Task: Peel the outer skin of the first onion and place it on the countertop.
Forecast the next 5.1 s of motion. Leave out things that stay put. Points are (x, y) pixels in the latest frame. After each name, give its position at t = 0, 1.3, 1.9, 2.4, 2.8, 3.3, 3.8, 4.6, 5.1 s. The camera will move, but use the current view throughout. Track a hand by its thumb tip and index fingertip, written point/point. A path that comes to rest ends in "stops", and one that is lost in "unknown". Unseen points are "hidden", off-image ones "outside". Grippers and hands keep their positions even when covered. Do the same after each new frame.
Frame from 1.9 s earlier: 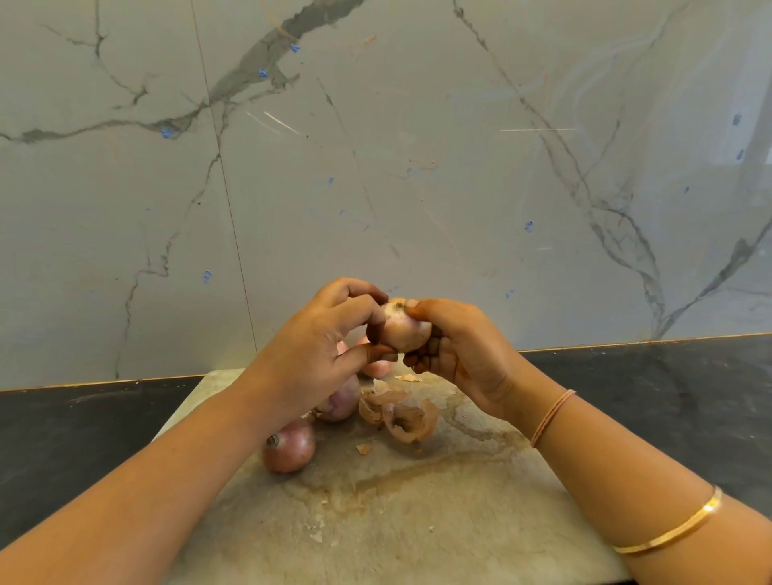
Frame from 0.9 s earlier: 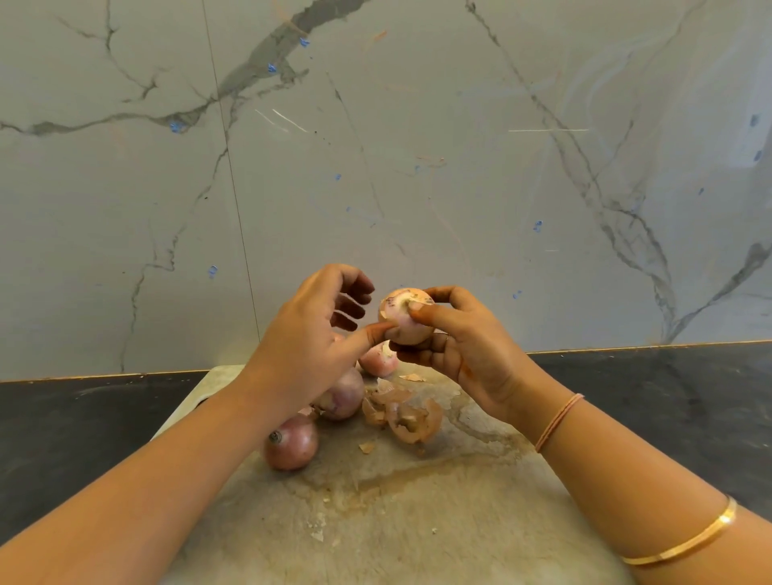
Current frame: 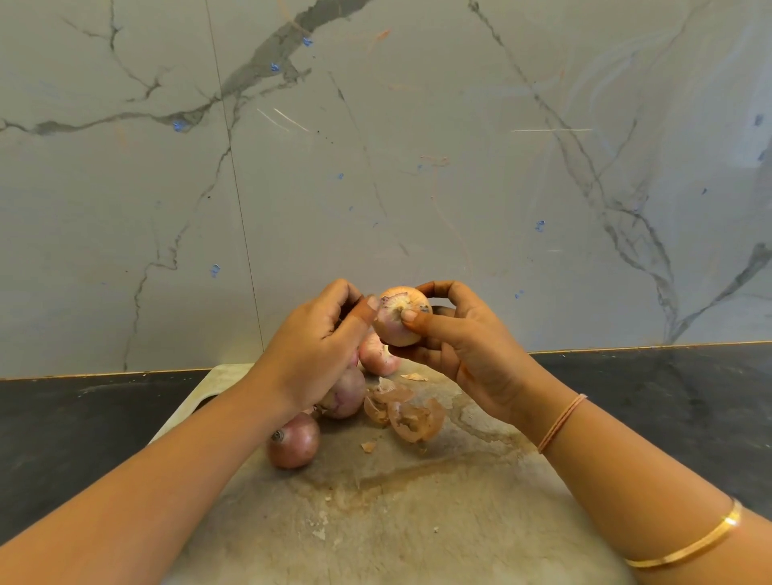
small pink onion: (402, 316) (397, 322) (390, 332) (394, 329) (399, 320) (406, 313) (411, 322) (414, 316) (422, 312)
left hand: (374, 295)/(370, 318) (385, 318)/(394, 310) (360, 322)/(382, 318) (363, 315)/(385, 318) (394, 317)/(376, 301) (354, 318)/(357, 309) (392, 341)/(406, 314) (403, 332)/(395, 314) (395, 330)/(400, 327)
right hand: (400, 313)/(406, 292) (395, 313)/(389, 299) (385, 325)/(384, 313) (392, 319)/(383, 312) (403, 309)/(393, 300) (414, 296)/(394, 304) (417, 294)/(397, 314) (421, 292)/(395, 312) (433, 292)/(407, 306)

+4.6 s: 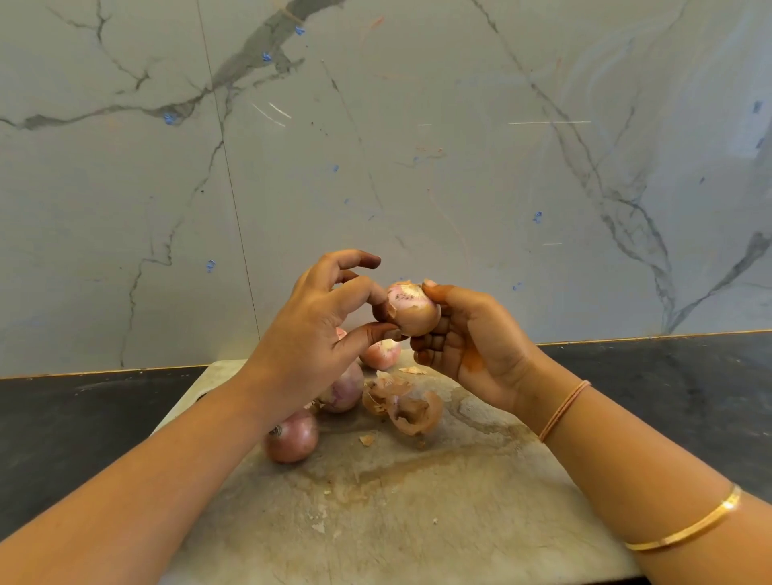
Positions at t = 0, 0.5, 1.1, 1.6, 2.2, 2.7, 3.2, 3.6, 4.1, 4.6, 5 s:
small pink onion: (411, 309) (419, 305) (402, 321) (392, 329) (392, 334) (398, 324) (397, 323) (394, 323) (416, 314) (400, 302) (400, 302)
left hand: (401, 325)/(392, 307) (392, 323)/(398, 320) (383, 306)/(390, 278) (375, 313)/(387, 298) (380, 327)/(397, 306) (350, 312)/(374, 281) (379, 305)/(380, 301) (365, 298)/(371, 300) (416, 350)/(412, 291) (406, 331)/(385, 290) (397, 321)/(393, 277)
right hand: (418, 285)/(392, 305) (431, 284)/(404, 299) (405, 298)/(394, 303) (391, 306)/(384, 296) (390, 311)/(385, 305) (402, 296)/(391, 294) (400, 297)/(394, 291) (401, 297)/(390, 294) (424, 277)/(404, 304) (418, 298)/(380, 292) (405, 319)/(384, 287)

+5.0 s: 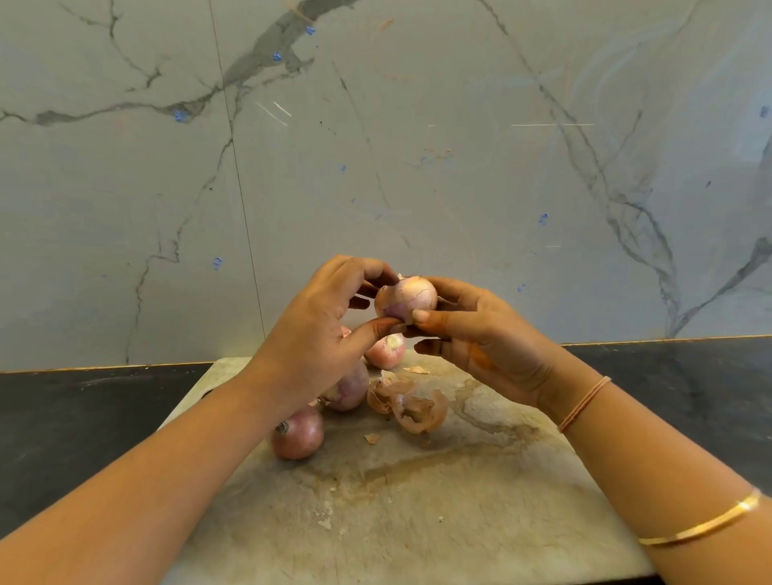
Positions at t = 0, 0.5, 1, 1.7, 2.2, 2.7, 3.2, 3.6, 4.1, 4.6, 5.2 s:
small pink onion: (407, 302) (410, 304) (426, 289) (408, 301) (410, 305) (412, 304) (407, 313) (407, 316) (413, 312) stops
left hand: (403, 320)/(401, 276) (388, 305)/(392, 286) (390, 315)/(396, 298) (394, 307)/(396, 275) (401, 313)/(395, 293) (394, 315)/(395, 311) (387, 308)/(394, 302) (391, 309)/(394, 300) (391, 313)/(383, 281) (383, 315)/(377, 281) (401, 324)/(402, 277)
right hand: (412, 318)/(390, 286) (420, 294)/(394, 310) (438, 279)/(415, 285) (425, 287)/(392, 301) (424, 290)/(389, 312) (422, 284)/(392, 304) (412, 293)/(394, 305) (411, 295)/(396, 308) (416, 288)/(397, 302) (418, 287)/(399, 300) (425, 293)/(395, 291)

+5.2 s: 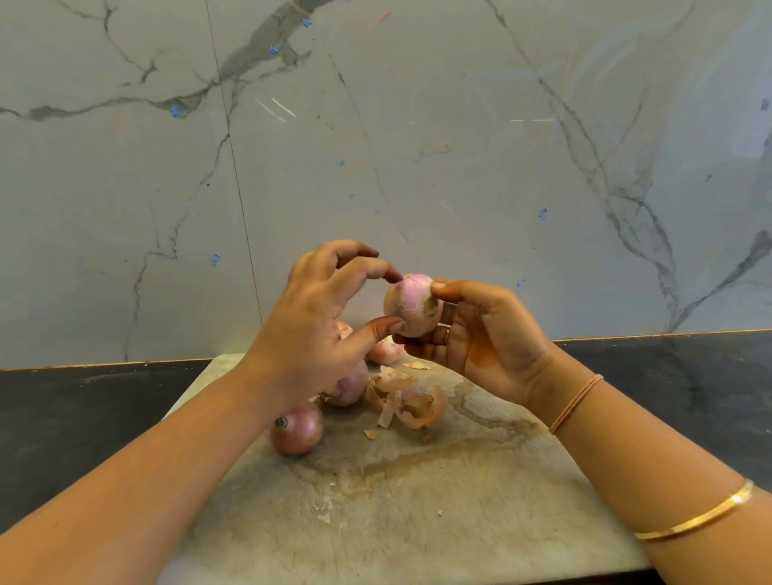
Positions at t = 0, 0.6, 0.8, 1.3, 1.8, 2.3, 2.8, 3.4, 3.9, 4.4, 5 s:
small pink onion: (414, 305) (412, 306) (413, 306) (412, 306) (412, 307) (410, 313) (438, 288) (415, 306) (416, 303) (418, 297) (418, 311)
left hand: (399, 320)/(401, 273) (401, 316)/(401, 293) (403, 318)/(405, 281) (401, 318)/(403, 283) (401, 317)/(394, 303) (382, 303)/(392, 292) (390, 321)/(396, 319) (393, 316)/(400, 294) (393, 312)/(396, 299) (383, 310)/(386, 304) (404, 328)/(411, 285)
right hand: (424, 289)/(394, 286) (423, 289)/(389, 291) (425, 290)/(390, 292) (423, 291)/(391, 293) (422, 291)/(393, 296) (419, 294)/(394, 295) (449, 277)/(418, 277) (423, 291)/(396, 295) (425, 289)/(396, 293) (428, 286)/(402, 285) (433, 288)/(381, 281)

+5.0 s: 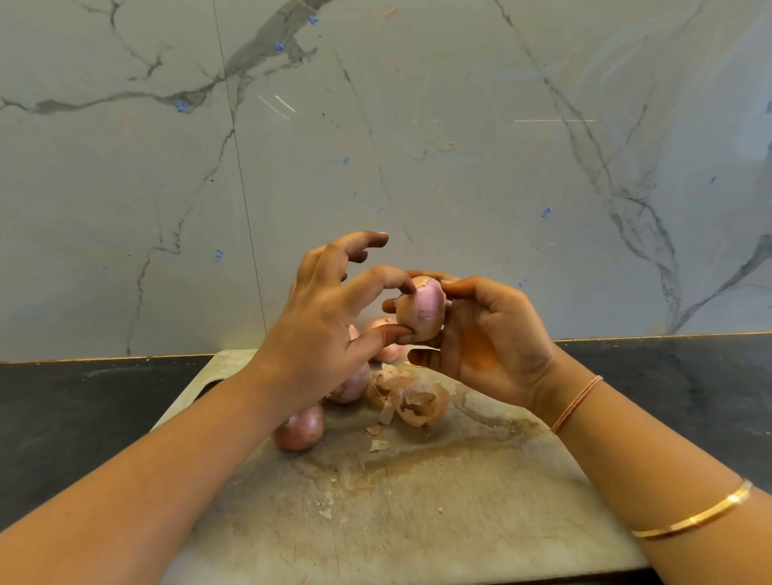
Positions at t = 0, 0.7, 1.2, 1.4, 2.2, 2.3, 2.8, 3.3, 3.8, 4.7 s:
left hand: (407, 326)/(414, 283) (405, 325)/(411, 301) (398, 320)/(401, 310) (398, 323)/(402, 315) (414, 325)/(419, 283) (413, 325)/(420, 286) (404, 317)/(413, 291) (406, 321)/(410, 298) (408, 317)/(404, 300) (409, 324)/(408, 287)
right hand: (436, 287)/(384, 279) (428, 290)/(390, 285) (411, 302)/(385, 296) (414, 290)/(390, 294) (441, 293)/(391, 286) (441, 294)/(388, 288) (429, 288)/(384, 288) (429, 287)/(385, 290) (424, 281)/(389, 289) (434, 279)/(403, 290)

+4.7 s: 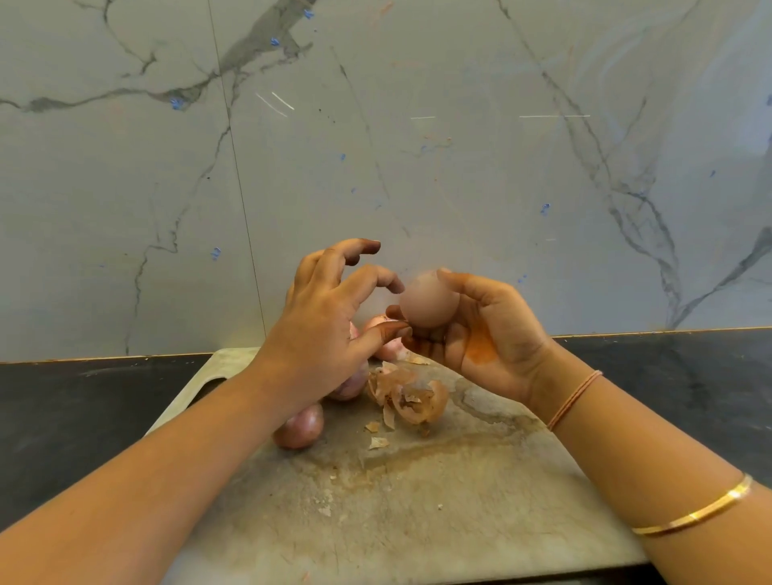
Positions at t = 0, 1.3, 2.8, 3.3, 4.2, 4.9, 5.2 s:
small pink onion: (428, 300) (412, 297) (414, 287) (421, 287) (398, 308) (423, 291) (430, 286)
left hand: (407, 321)/(407, 284) (400, 312)/(401, 278) (365, 293)/(365, 295) (361, 294)/(371, 292) (372, 312)/(382, 326) (357, 306)/(358, 319) (370, 306)/(359, 322)
right hand: (433, 276)/(401, 287) (425, 280)/(386, 286) (420, 295)/(408, 266) (434, 287)/(413, 263) (403, 304)/(388, 278) (427, 290)/(401, 282) (437, 276)/(408, 283)

